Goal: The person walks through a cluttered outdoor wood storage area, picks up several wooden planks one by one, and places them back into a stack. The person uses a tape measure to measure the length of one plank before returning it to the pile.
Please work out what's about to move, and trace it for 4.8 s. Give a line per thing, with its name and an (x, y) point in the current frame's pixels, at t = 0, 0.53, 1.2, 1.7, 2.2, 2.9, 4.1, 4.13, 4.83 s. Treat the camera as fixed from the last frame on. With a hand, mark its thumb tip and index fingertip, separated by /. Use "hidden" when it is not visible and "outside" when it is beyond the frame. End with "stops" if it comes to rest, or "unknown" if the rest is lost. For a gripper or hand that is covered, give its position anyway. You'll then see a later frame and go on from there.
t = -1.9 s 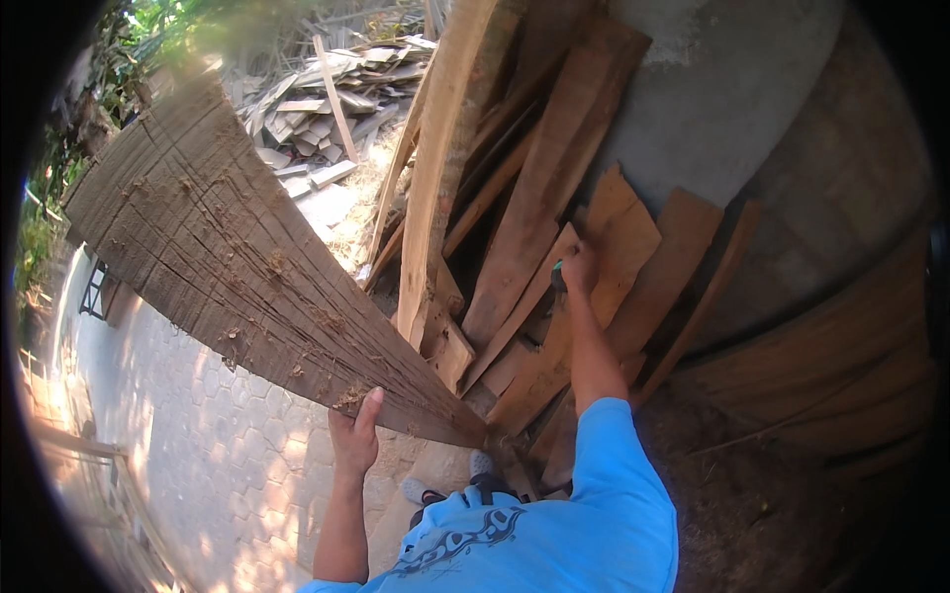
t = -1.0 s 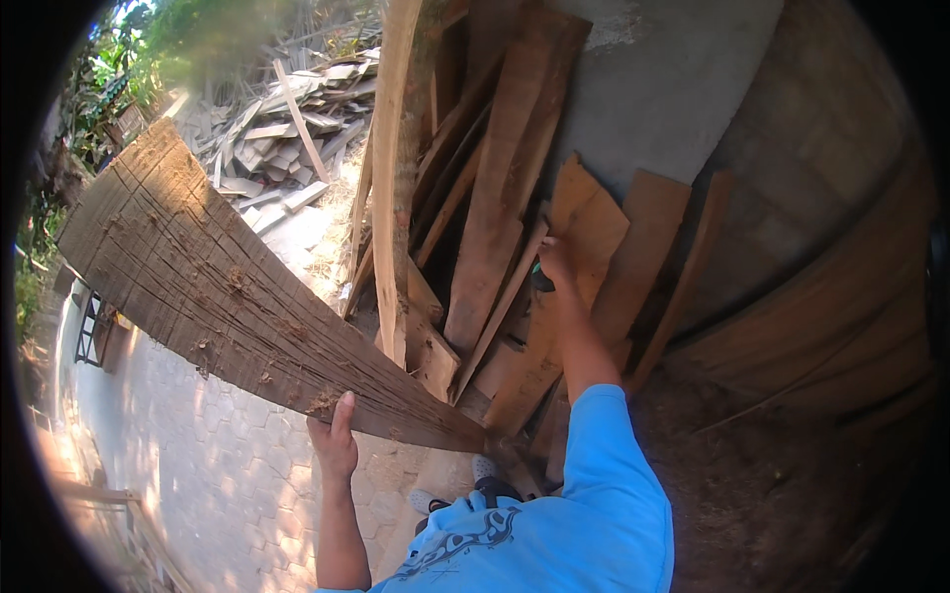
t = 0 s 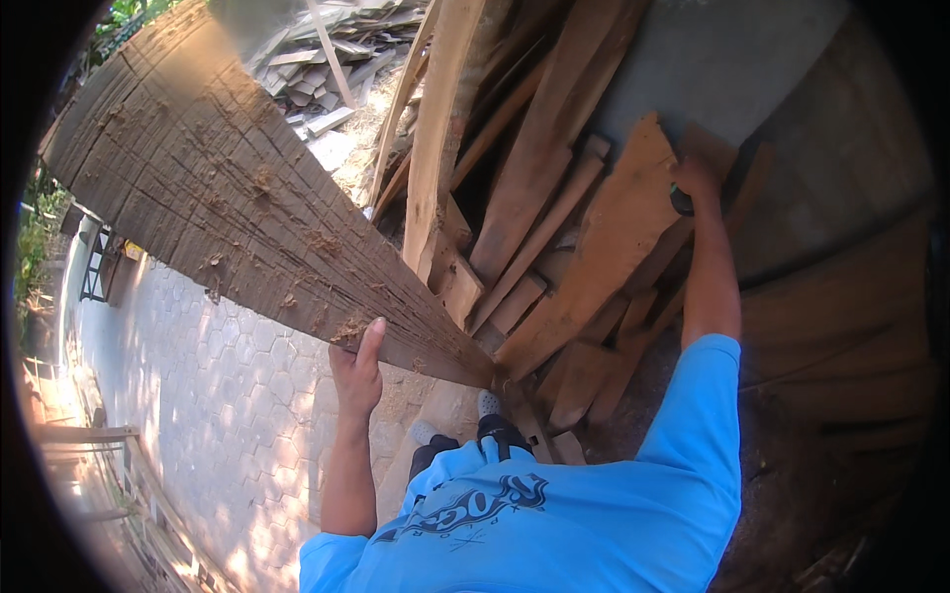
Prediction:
long wide weathered plank: (267, 230) (303, 239) (241, 255) (222, 278) (220, 289) (218, 289) (303, 222) (304, 226) (285, 223)
short cracked plank with a pointed end: (606, 252) (569, 328) (406, 310) (386, 310) (383, 316) (376, 314) (509, 212) (524, 208) (595, 146)
green and black tape measure: (680, 199) (622, 310) hidden hidden hidden hidden (554, 282) (567, 269) (640, 159)
left hand: (377, 323)/(369, 305) (334, 292)/(337, 278) (275, 284)/(287, 278) (258, 294)/(273, 283) (264, 303)/(281, 295) (267, 304)/(280, 297) (354, 241)/(344, 240) stops
right hand: (672, 166)/(683, 167) (581, 276)/(612, 267) (304, 302)/(309, 296) (296, 316)/(300, 310) (291, 322)/(295, 319) (359, 369)/(359, 310) (534, 247)/(538, 225) (545, 235)/(549, 218) (625, 125)/(622, 126)

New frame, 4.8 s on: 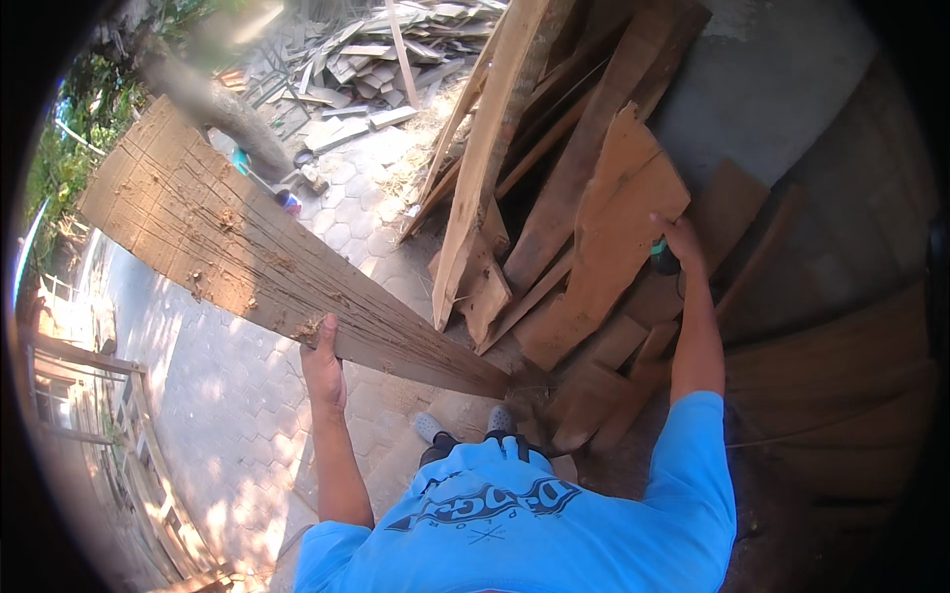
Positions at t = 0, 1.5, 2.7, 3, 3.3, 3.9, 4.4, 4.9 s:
long wide weathered plank: (282, 270) (669, 233) (606, 268) stops
short cracked plank with a pointed end: (612, 237) (614, 213) hidden hidden hidden hidden hidden hidden
green and black tape measure: (662, 256) (672, 292) (464, 369) (385, 352) (377, 331) (297, 184) (303, 251) (323, 222)
left hand: (327, 318)/(325, 308) (359, 482)/(359, 488) (334, 406)/(340, 416) (269, 339)/(275, 357) (257, 321)/(262, 330) (252, 256)/(255, 261) (256, 116)/(262, 115) (243, 81)/(247, 84)
right hand: (653, 216)/(653, 214) (665, 261)/(669, 255) (455, 342)/(451, 354) (383, 335)/(382, 341) (374, 318)/(371, 324) (291, 178)/(294, 183) (305, 238)/(306, 245) (329, 207)/(329, 215)

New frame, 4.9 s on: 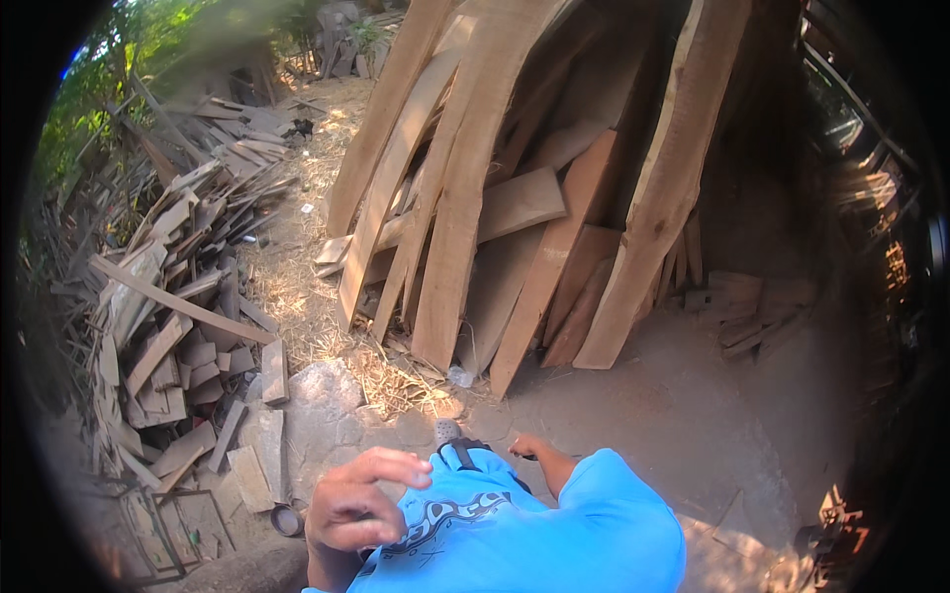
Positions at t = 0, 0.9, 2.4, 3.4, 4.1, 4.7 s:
green and black tape measure: (527, 455) (508, 479) hidden (582, 216) (587, 240) (591, 260)
left hand: (393, 539)/(404, 523) (152, 449)/(191, 485) (708, 409)/(760, 425) (487, 355)/(466, 368) (525, 382)/(514, 399) (504, 432)/(502, 445)
right hand: (504, 447)/(510, 451) (492, 459)/(496, 468) (570, 444)/(566, 453) (581, 215)/(583, 211) (593, 206)/(605, 207) (585, 258)/(585, 261)

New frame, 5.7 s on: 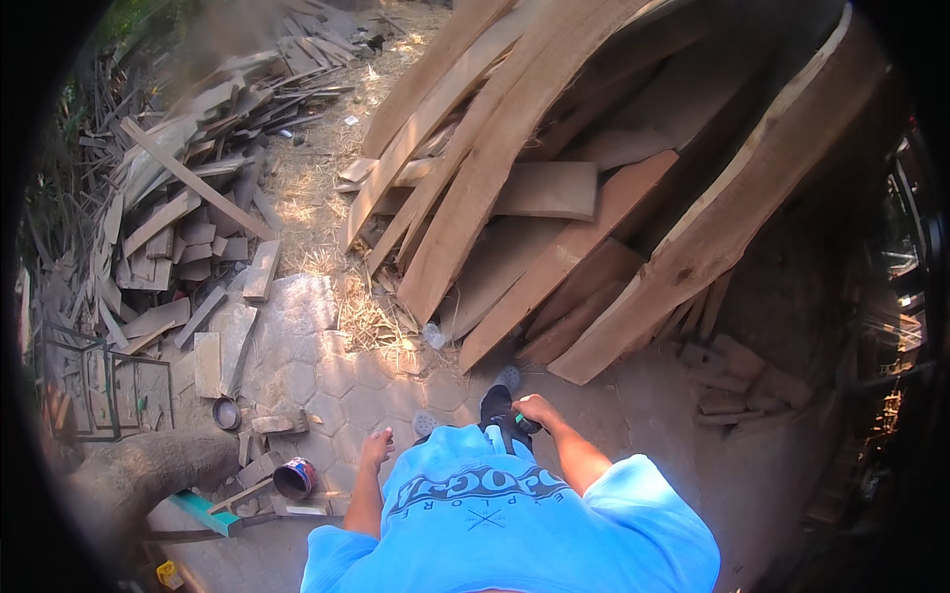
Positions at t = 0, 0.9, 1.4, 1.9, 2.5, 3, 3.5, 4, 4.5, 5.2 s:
green and black tape measure: (527, 423) (528, 410) (669, 299) (689, 281) (691, 279) (687, 281) (683, 279) (577, 339) (475, 392) (361, 308)
left hand: (389, 430)/(391, 437) (387, 404)/(387, 411) (459, 383)/(452, 391) (465, 396)/(456, 406) (464, 388)/(452, 399) (468, 390)/(456, 402) (457, 399)/(451, 408) (392, 415)/(394, 424) (300, 452)/(309, 458) (237, 373)/(245, 381)
right hand: (514, 408)/(516, 412) (521, 394)/(525, 395) (678, 281)/(677, 286) (699, 260)/(694, 265) (704, 258)/(698, 264) (699, 260)/(693, 263) (695, 258)/(691, 262) (578, 316)/(576, 322) (454, 382)/(460, 387) (342, 302)/(354, 306)

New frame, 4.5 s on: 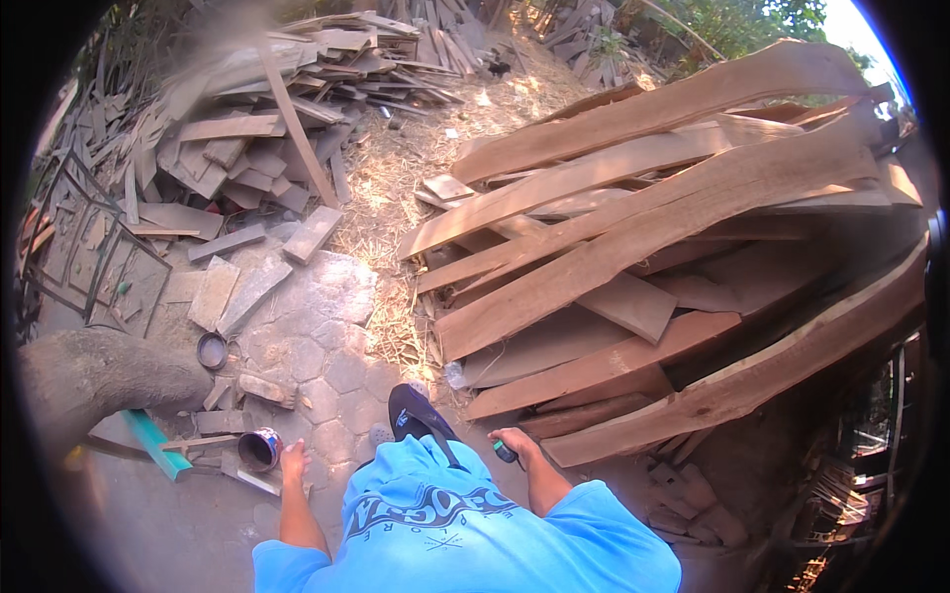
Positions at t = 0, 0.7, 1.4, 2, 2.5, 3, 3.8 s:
green and black tape measure: (505, 449) (434, 335) (397, 277) (397, 250) (429, 143) (398, 149) (380, 140)
left hand: (302, 440)/(305, 448) (266, 334)/(271, 345) (276, 211)/(275, 223) (303, 173)/(299, 184) (358, 99)/(354, 106) (418, 94)/(413, 98) (432, 99)/(422, 102)
right hand: (490, 435)/(491, 440) (418, 322)/(424, 329) (390, 259)/(393, 272) (393, 233)/(399, 248) (431, 132)/(430, 143) (411, 144)/(405, 155) (396, 139)/(389, 148)

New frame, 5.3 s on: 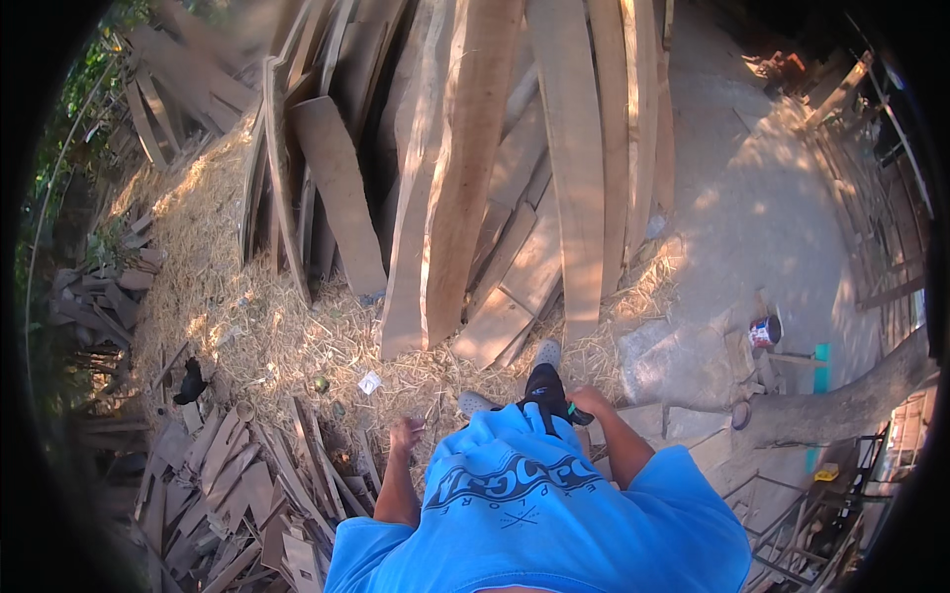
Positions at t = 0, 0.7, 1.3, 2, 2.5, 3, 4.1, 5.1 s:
green and black tape measure: (580, 412) (573, 408) (581, 412) (604, 372) (618, 337) (617, 331) (626, 340) (605, 357)
left hand: (408, 417)/(421, 420) (405, 422)/(417, 422) (410, 416)/(421, 422) (461, 368)/(463, 369) (482, 361)/(486, 372) (489, 354)/(500, 364) (504, 362)/(503, 366) (464, 425)/(469, 425)
right hand: (565, 398)/(572, 399) (561, 393)/(567, 394) (571, 396)/(577, 400) (598, 354)/(600, 361) (610, 317)/(610, 323) (607, 313)/(607, 316) (617, 325)/(620, 331) (588, 341)/(596, 343)

